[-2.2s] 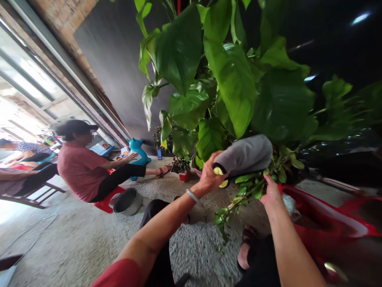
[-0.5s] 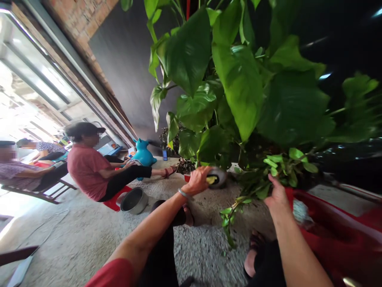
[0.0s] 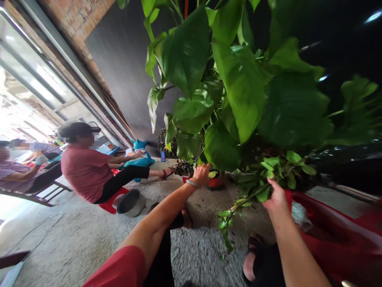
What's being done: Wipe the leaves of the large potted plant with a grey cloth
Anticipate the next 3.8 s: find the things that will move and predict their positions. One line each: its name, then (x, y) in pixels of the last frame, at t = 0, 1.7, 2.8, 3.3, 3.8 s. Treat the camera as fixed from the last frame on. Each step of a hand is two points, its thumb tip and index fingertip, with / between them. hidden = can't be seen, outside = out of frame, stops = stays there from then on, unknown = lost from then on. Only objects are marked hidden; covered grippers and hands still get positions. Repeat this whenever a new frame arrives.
grey cloth with yellow underside: (213, 175) (228, 224) (197, 206) (209, 193) (214, 216)
left hand: (206, 177)/(210, 169) (214, 222)/(230, 215) (194, 198)/(198, 192) (189, 199)/(189, 186) (216, 246)/(211, 215)

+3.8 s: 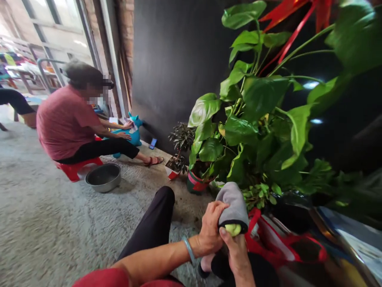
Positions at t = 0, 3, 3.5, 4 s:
grey cloth with yellow underside: (232, 209) (222, 187) (212, 184) (203, 202)
left hand: (232, 229)/(230, 208) (203, 168)/(205, 172) (198, 164)/(202, 169) (195, 166)/(194, 166)
right hand: (220, 225)/(224, 217) (218, 185)/(228, 187) (210, 187)/(218, 189) (201, 198)/(208, 198)

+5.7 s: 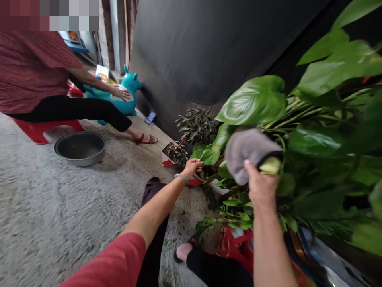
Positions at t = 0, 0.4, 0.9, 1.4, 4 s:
grey cloth with yellow underside: (251, 155) (304, 188) (215, 214) (239, 178) (359, 248)
left hand: (206, 163)/(200, 163) (205, 164)/(202, 161) (196, 162)/(194, 160) unknown
right hand: (245, 161)/(250, 161) (270, 197)/(281, 191) (217, 217)/(219, 215) (226, 183)/(229, 183) (331, 254)/(330, 252)

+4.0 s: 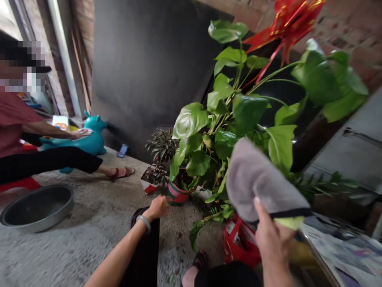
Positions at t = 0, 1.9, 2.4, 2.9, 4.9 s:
grey cloth with yellow underside: (261, 185) hidden (210, 158) (196, 159) hidden
left hand: (167, 208)/(172, 203) (151, 217)/(151, 216) (151, 214)/(150, 213) (153, 214)/(152, 213) unknown

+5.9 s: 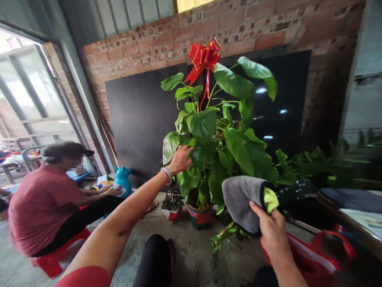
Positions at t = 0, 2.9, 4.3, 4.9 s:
grey cloth with yellow underside: (248, 203) (261, 101) (218, 245) (210, 208)
left hand: (189, 159)/(193, 148) (213, 177)/(214, 173) (210, 246)/(212, 242) (209, 214)/(205, 194)
right hand: (248, 199)/(252, 195) (240, 126)/(241, 121) (219, 256)/(217, 247) (222, 244)/(220, 242)

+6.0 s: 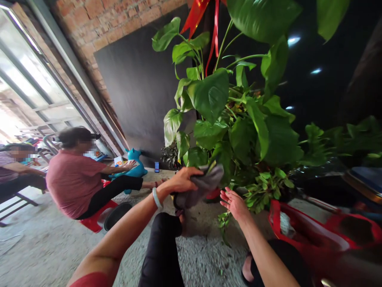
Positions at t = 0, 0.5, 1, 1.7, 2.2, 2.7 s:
grey cloth with yellow underside: (200, 186) (190, 187) (188, 192) (237, 188) (232, 193) hidden
left hand: (197, 187)/(204, 174) (185, 186)/(193, 175) (185, 192)/(192, 181) (233, 180)/(244, 176) (232, 189)/(241, 184) unknown
right hand: (225, 193)/(227, 192) (223, 186)/(224, 187) (233, 194)/(235, 192) (250, 228)/(247, 227) (254, 230)/(252, 230) (253, 229)/(250, 229)

